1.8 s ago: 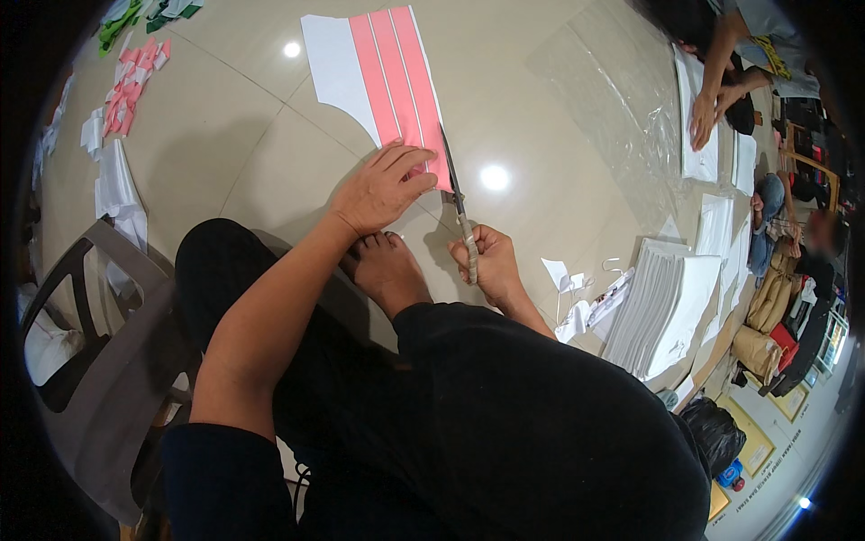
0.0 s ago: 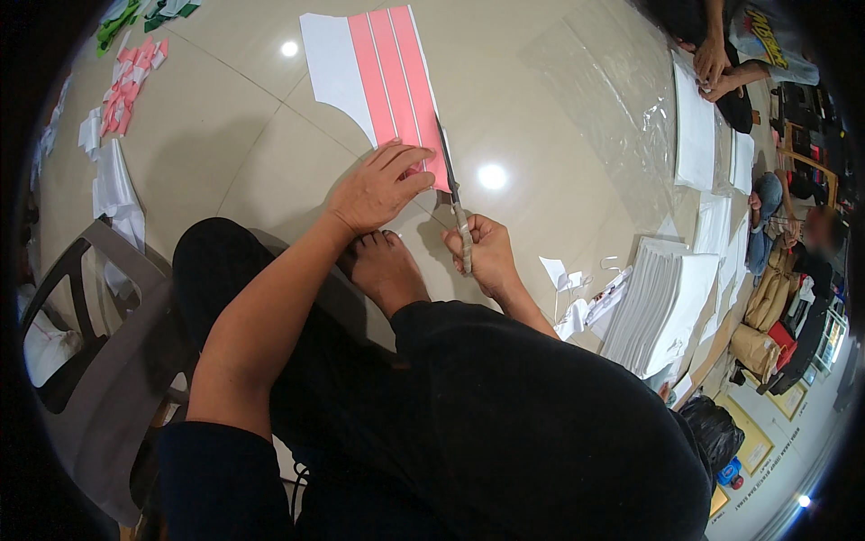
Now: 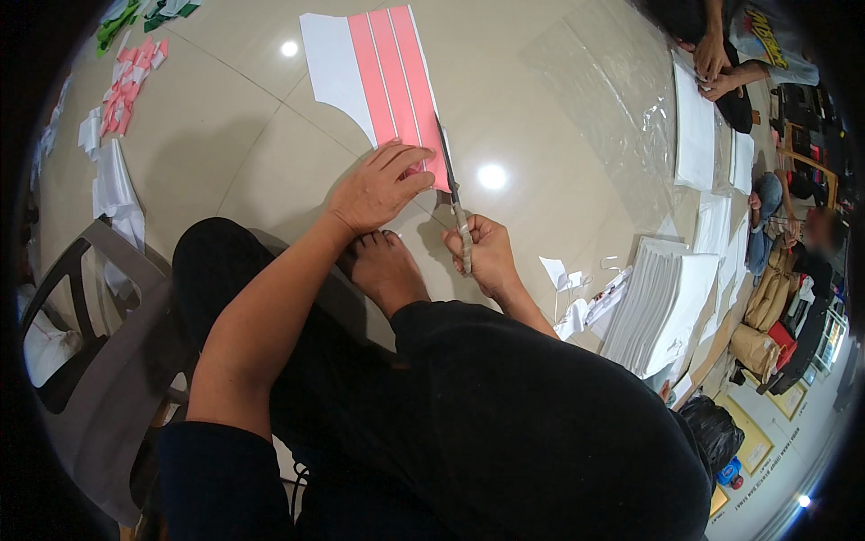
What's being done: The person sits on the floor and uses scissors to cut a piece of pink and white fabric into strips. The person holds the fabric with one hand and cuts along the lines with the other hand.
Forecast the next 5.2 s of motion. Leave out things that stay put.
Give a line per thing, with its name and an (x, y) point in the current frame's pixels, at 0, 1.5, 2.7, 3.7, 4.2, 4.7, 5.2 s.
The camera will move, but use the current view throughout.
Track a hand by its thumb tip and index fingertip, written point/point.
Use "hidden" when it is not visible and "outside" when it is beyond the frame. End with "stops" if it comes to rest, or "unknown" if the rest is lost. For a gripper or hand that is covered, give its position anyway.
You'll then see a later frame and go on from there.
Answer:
large scissors with wrapped handles: (456, 197) (454, 189) (449, 169) (447, 156) (447, 154) (450, 158) (472, 207)
left hand: (415, 188)/(428, 177) (420, 191)/(422, 178) (419, 192)/(421, 180) (419, 192)/(420, 180) (414, 193)/(420, 180) (420, 192)/(421, 179) (436, 174)/(439, 156)
right hand: (441, 233)/(456, 239) (439, 224)/(451, 229) (434, 209)/(447, 213) (432, 199)/(447, 200) (434, 200)/(445, 199) (438, 201)/(450, 203) (464, 247)/(481, 252)

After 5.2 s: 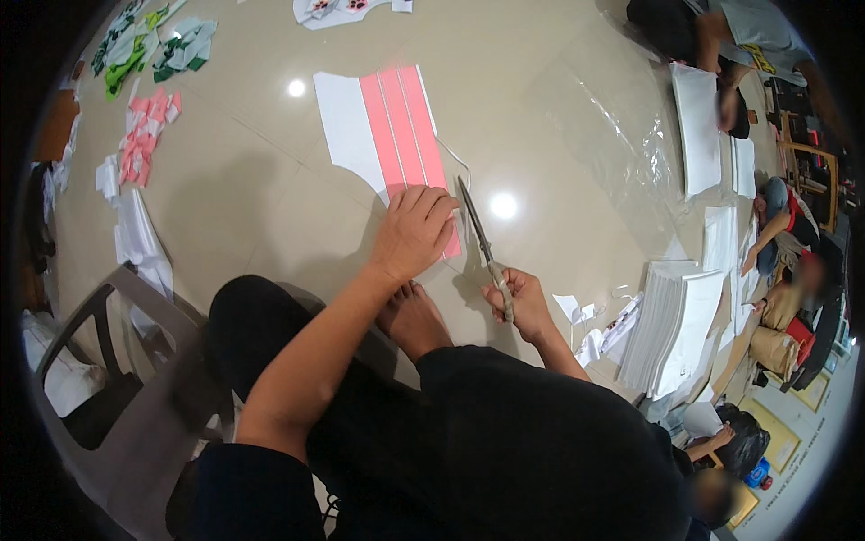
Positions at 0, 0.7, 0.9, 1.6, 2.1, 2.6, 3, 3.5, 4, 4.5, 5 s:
large scissors with wrapped handles: (485, 250) (467, 224) (463, 221) (456, 201) (458, 202) (460, 202) (462, 204) (461, 195) stops
left hand: (450, 224)/(451, 207) (434, 198)/(434, 188) (435, 199)/(436, 189) (436, 199)/(436, 188) (436, 197)/(435, 187) (435, 196)/(436, 185) (436, 195)/(436, 186) stops
right hand: (480, 289)/(496, 292) (459, 260)/(471, 262) (456, 257)/(467, 260) (448, 239)/(461, 242) (450, 242)/(463, 243) (452, 242)/(463, 245) (453, 243)/(463, 245) (453, 237)/(464, 239) stops

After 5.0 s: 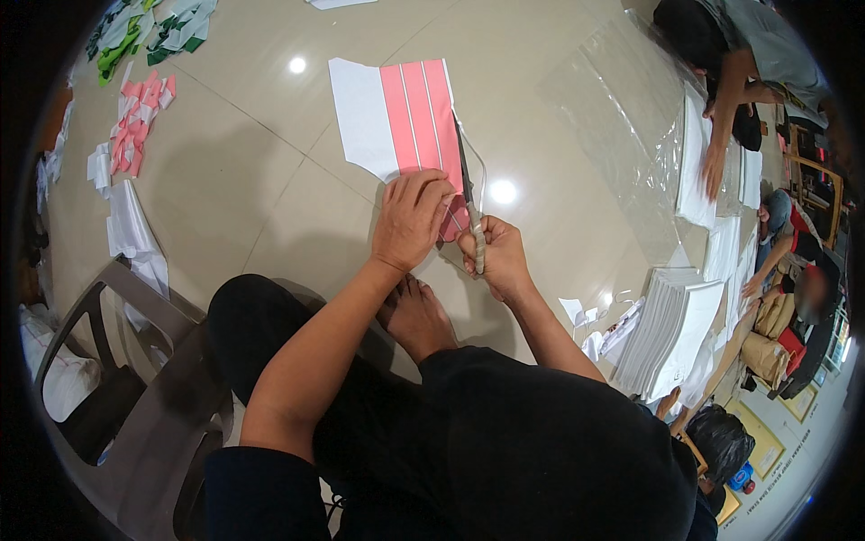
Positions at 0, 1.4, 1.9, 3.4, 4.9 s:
large scissors with wrapped handles: (468, 191) (467, 172) (467, 169) (464, 158) (460, 138)
right hand: (457, 236)/(466, 237) (457, 219)/(466, 219) (456, 215)/(467, 216) (453, 202)/(461, 205) (450, 179)/(458, 185)

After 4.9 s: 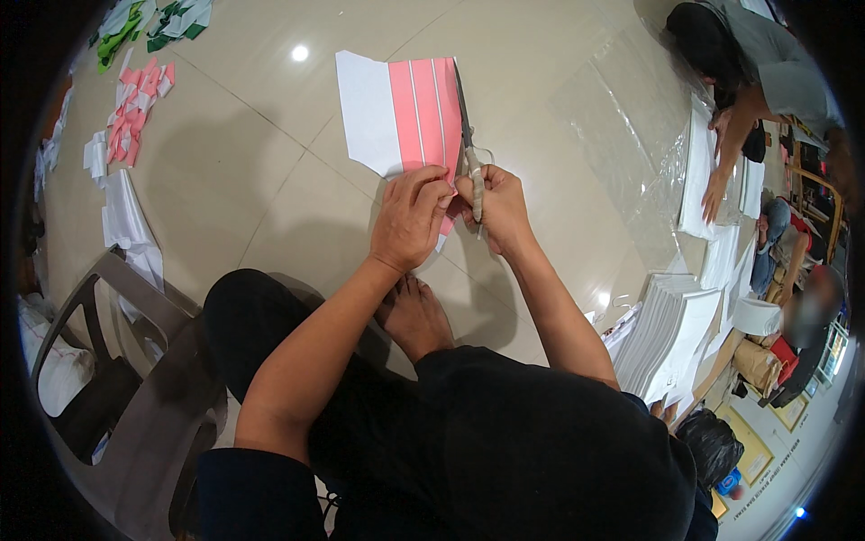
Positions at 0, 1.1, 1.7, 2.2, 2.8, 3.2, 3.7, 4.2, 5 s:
pink and white striped fabric: (407, 122) (407, 122) (406, 121) (405, 121) (403, 120) (392, 79) (395, 77) (387, 89) (395, 86)
large scissors with wrapped handles: (468, 138) (465, 134) (465, 130) (466, 128) (523, 256) (542, 274) (567, 299) (505, 277) (480, 290)
left hand: (446, 198)/(446, 188) (444, 198)/(444, 190) (444, 198)/(443, 189) (444, 198)/(442, 189) (430, 180)/(432, 150) (407, 105)/(397, 66) (429, 181)/(417, 139) (403, 211)/(409, 173) (412, 208)/(412, 191)
right hand: (455, 180)/(463, 186) (451, 176)/(461, 181) (454, 174)/(461, 179) (453, 170)/(463, 173) (503, 291)/(509, 293) (377, 295)/(369, 279) (375, 277)/(377, 254) (373, 280)/(374, 260) (466, 327)/(473, 330)

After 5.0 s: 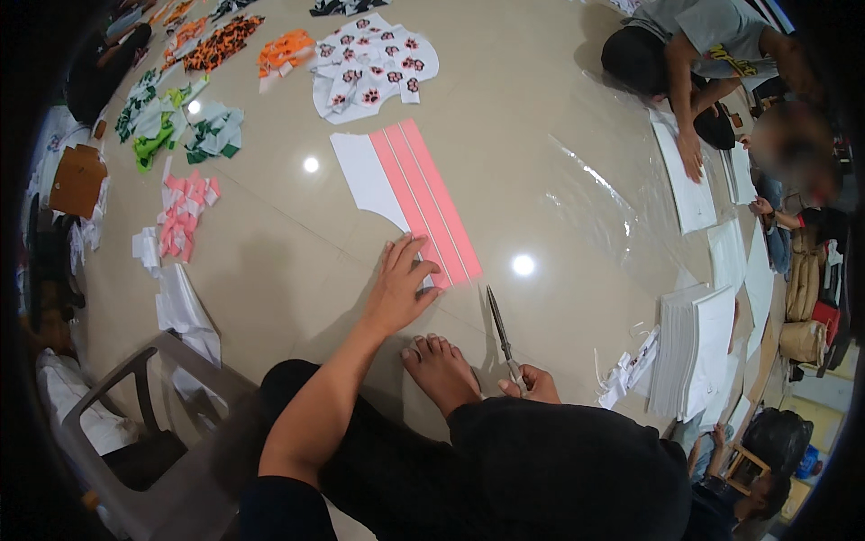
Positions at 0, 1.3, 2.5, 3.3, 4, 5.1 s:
large scissors with wrapped handles: (507, 349) (488, 332) (488, 333) (484, 318) (484, 319) (482, 307)
right hand: (499, 382)/(507, 385) (485, 368)/(498, 375) (487, 368)/(499, 373) (481, 354)/(493, 360) (481, 356)/(494, 360) (479, 344)/(493, 349)

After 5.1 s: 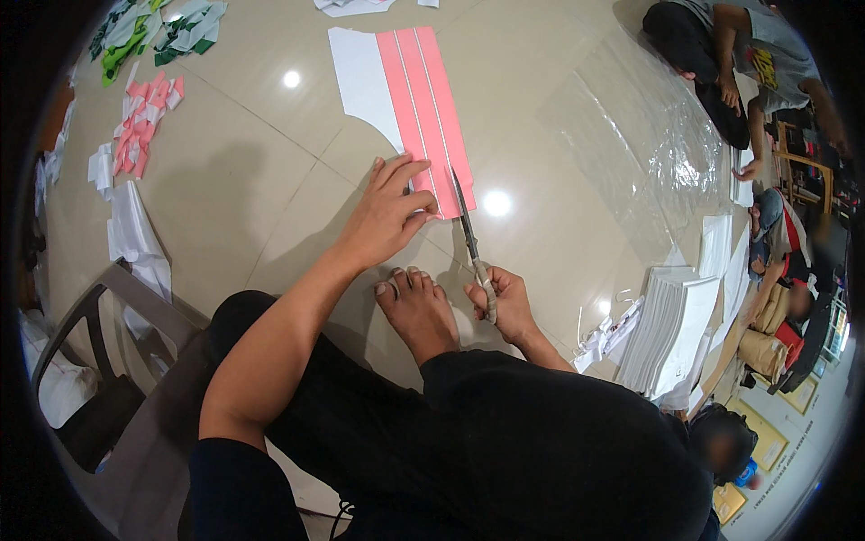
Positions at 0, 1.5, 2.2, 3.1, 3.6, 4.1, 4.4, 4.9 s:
large scissors with wrapped handles: (472, 243) (471, 231) (471, 234) (471, 224) (471, 227) (469, 215) stops
right hand: (463, 285)/(477, 292) (463, 273)/(476, 281) (464, 276)/(479, 284) (463, 265)/(479, 273) (465, 270)/(482, 277) (461, 257)/(475, 264) stops

